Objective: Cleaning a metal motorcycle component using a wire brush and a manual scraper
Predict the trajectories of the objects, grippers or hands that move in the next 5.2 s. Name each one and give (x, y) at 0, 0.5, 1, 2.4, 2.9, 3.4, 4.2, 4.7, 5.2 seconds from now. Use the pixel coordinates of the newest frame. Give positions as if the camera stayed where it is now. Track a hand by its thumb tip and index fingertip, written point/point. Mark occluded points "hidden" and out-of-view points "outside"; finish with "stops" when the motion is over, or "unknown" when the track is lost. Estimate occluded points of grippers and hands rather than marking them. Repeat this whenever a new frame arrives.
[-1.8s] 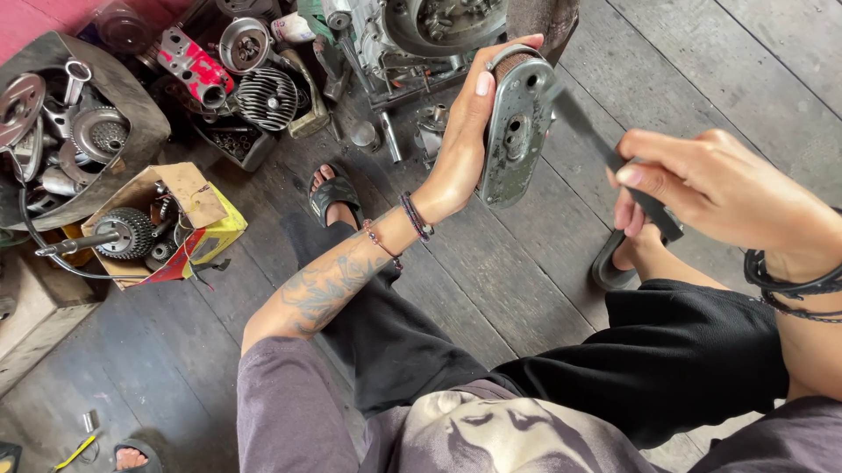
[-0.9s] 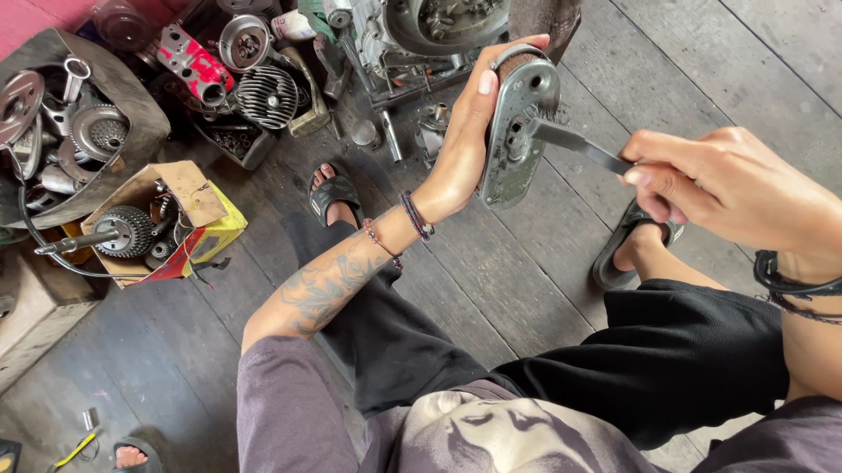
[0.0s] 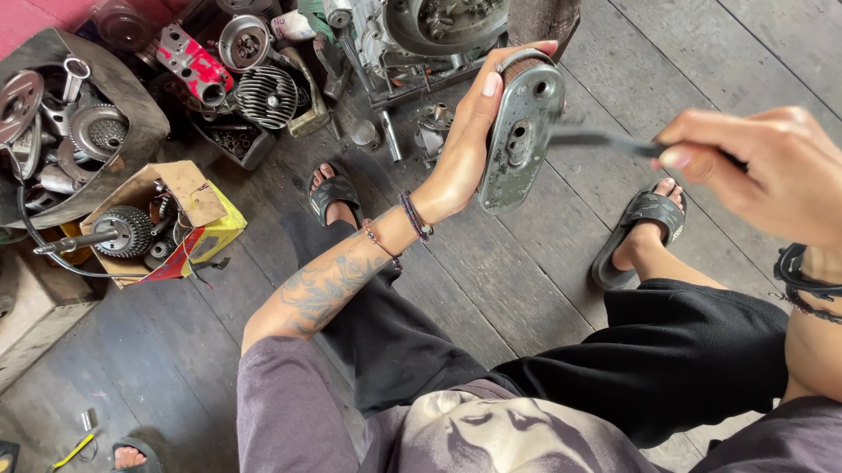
oval metal air filter: (521, 131) (526, 139) (530, 145) stops
dark-handled wire brush: (645, 148) (642, 159) (646, 165) (650, 159) (653, 143) (653, 140) (629, 160) (622, 166) (639, 132)
left hand: (497, 73)/(553, 51) (504, 81)/(561, 64) (510, 86)/(565, 69) (509, 86)/(562, 73) (513, 89)/(564, 72) (514, 92)/(565, 75) (513, 93)/(563, 73) (515, 95)/(565, 78) (511, 92)/(562, 71)
right hand: (671, 151)/(661, 160) (669, 156)/(657, 169) (666, 158)/(664, 166) (663, 147)/(668, 149) (660, 137)/(668, 140) (657, 138)/(662, 141) (647, 149)/(653, 152) (641, 154)/(649, 152) (658, 127)/(658, 127)

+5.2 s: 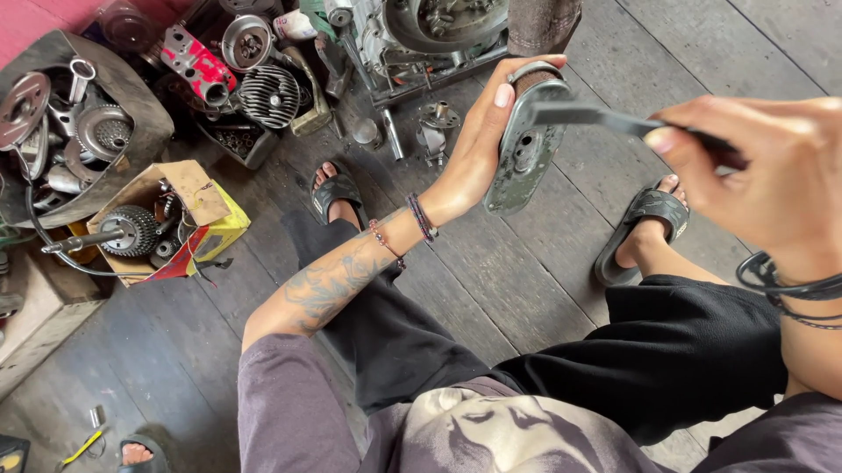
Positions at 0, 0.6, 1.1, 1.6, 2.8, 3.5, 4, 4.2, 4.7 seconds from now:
oval metal air filter: (529, 139) (529, 145) (530, 144) (530, 145) (535, 151) (532, 155) (540, 162) stops
dark-handled wire brush: (638, 126) (624, 148) (642, 132) (641, 142) (626, 151) (635, 152) (638, 159) (666, 124) (677, 110)
left hand: (507, 88)/(559, 66) (510, 95)/(559, 69) (512, 94)/(560, 70) (510, 94)/(560, 71) (525, 102)/(571, 79) (530, 102)/(576, 87) (540, 107)/(590, 96) stops
right hand: (657, 121)/(657, 121) (637, 152)/(685, 147) (646, 140)/(694, 144) (650, 143)/(697, 148) (624, 152)/(694, 139) (625, 157)/(692, 140) (616, 166)/(678, 141) (656, 134)/(714, 109) (669, 125)/(723, 93)

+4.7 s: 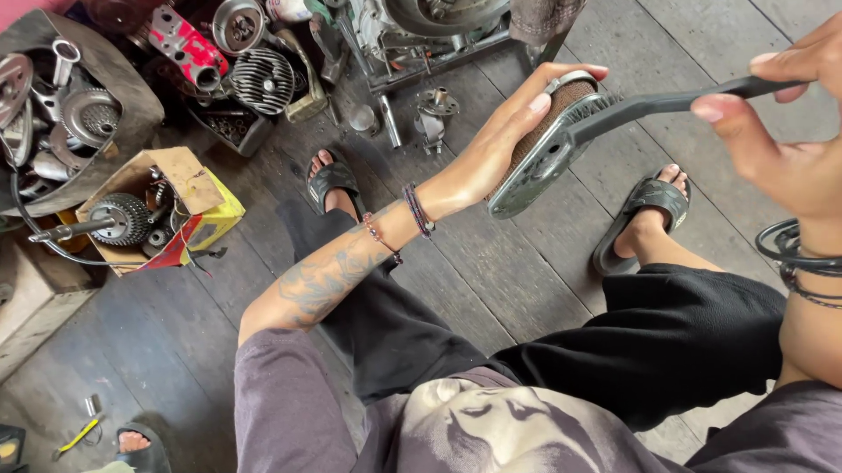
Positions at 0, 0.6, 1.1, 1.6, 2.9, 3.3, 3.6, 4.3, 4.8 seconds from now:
dark-handled wire brush: (687, 99) (680, 116) (690, 114) (654, 137) (673, 112) (698, 95) (692, 100) (678, 113) (666, 103)
left hand: (549, 97)/(602, 78) (555, 110)/(608, 94) (557, 109)/(609, 95) (556, 110)/(607, 93) (553, 106)/(607, 93) (547, 95)/(602, 82) (544, 96)/(601, 80) (537, 90)/(590, 71) (538, 90)/(591, 73)
right hand: (678, 114)/(735, 81) (679, 119)/(738, 88) (676, 125)/(737, 88) (639, 146)/(695, 114) (691, 117)/(761, 78) (703, 113)/(768, 71) unknown

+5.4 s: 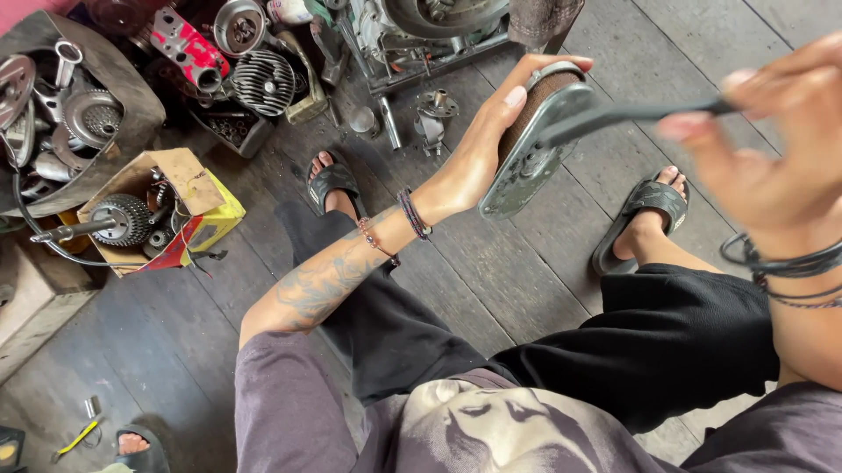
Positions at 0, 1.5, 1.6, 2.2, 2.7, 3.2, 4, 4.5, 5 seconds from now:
oval metal air filter: (535, 142) (533, 131) (529, 121) (517, 107) (514, 110) (515, 108) (519, 118) stops
dark-handled wire brush: (658, 112) (636, 127) (649, 104) (640, 98) (638, 102) (674, 65) (695, 49) (638, 110) (644, 113)
left hand: (522, 87)/(584, 69) (521, 80)/(572, 54) (509, 73)/(560, 38) (482, 63)/(532, 21) (477, 68)/(526, 24) (482, 63)/(530, 18) (501, 50)/(555, 26) (507, 61)/(556, 39) (509, 73)/(549, 39)
right hand: (676, 120)/(743, 81) (633, 134)/(699, 103) (637, 132)/(699, 106) (626, 121)/(682, 115) (628, 125)/(686, 118) (674, 85)/(724, 83) (714, 64)/(710, 40) (647, 104)/(677, 104) (652, 115)/(700, 112)

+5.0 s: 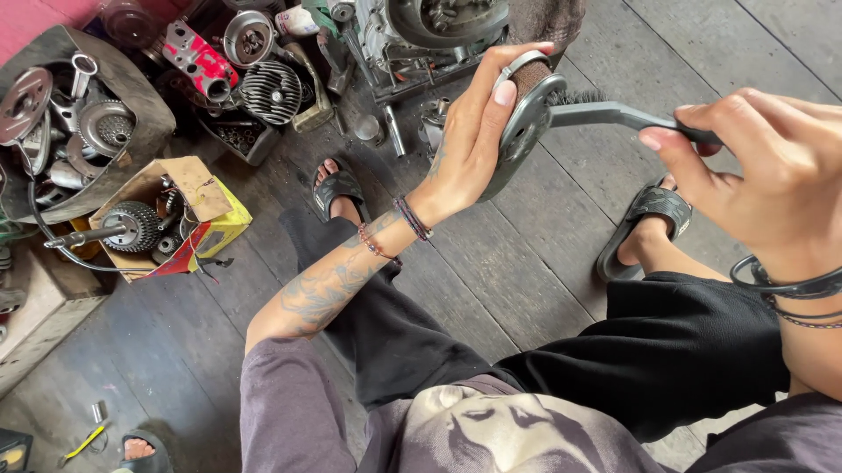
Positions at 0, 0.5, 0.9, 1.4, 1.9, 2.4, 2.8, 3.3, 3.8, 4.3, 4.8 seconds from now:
oval metal air filter: (522, 124) (521, 131) (533, 154) (528, 159) (527, 157) (531, 159) (531, 156) (515, 123) (507, 118) (504, 114) (501, 112)
dark-handled wire brush: (642, 120) (660, 120) (657, 127) (642, 145) (650, 134) (648, 135) (645, 131) (563, 143) (546, 154) (547, 148) (548, 144)
left hand: (507, 82)/(546, 49) (503, 71)/(554, 55) (542, 98)/(577, 92) (538, 107)/(570, 103) (542, 106)/(573, 103) (544, 109)/(578, 105) (543, 105)/(578, 99) (486, 77)/(522, 39) (480, 73)/(511, 34) (479, 70)/(507, 30) (472, 71)/(499, 31)
right hand: (650, 121)/(697, 118) (648, 125)/(683, 124) (647, 126)/(683, 107) (610, 146)/(653, 128) (622, 137)/(671, 115) (617, 145)/(664, 124) (605, 139)/(651, 125) (574, 149)/(567, 189) (562, 160)/(549, 203) (563, 153)/(551, 197) (562, 149)/(555, 200)

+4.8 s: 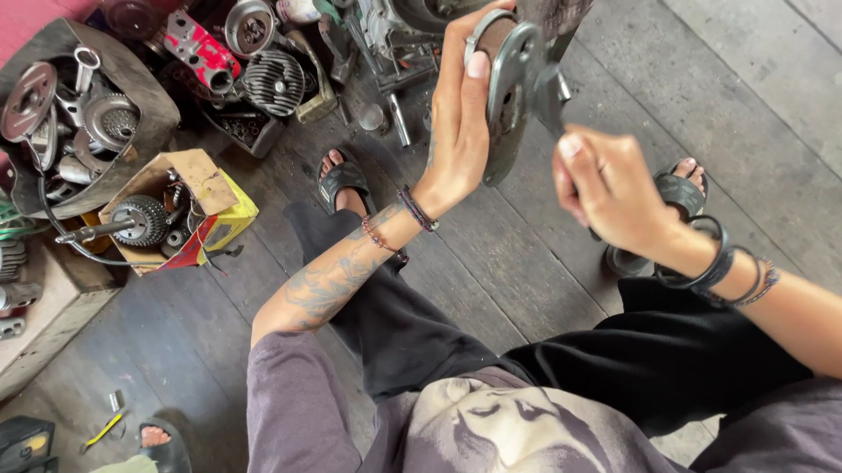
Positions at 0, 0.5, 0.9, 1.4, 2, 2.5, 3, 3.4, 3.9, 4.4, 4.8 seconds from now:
oval metal air filter: (508, 99) (509, 95) (511, 100) (499, 93) (508, 98) (511, 103) (513, 117) (519, 117) (521, 118) (526, 113) (530, 121)
dark-handled wire brush: (556, 131) (561, 119) (564, 115) (555, 120) (587, 96) (615, 88) (620, 92) (615, 104) (616, 101) (611, 94) (587, 126)
left hand: (477, 56)/(505, 12) (477, 57)/(504, 10) (479, 55)/(509, 9) (468, 51)/(494, 3) (481, 42)/(521, 5) (495, 43)/(542, 20) (510, 47)/(555, 34) (515, 53)/(559, 42) (516, 59)/(556, 42) (514, 61)/(552, 33) (522, 66)/(563, 38)
right hand: (572, 137)/(564, 190) (572, 127)/(574, 185) (578, 127)/(575, 185) (567, 131)/(574, 189) (590, 114)/(611, 144) (620, 108)/(641, 137) (628, 104)/(656, 124) (614, 121)/(640, 141) (617, 111)/(637, 132) (611, 113)/(630, 135) (602, 130)/(626, 147)

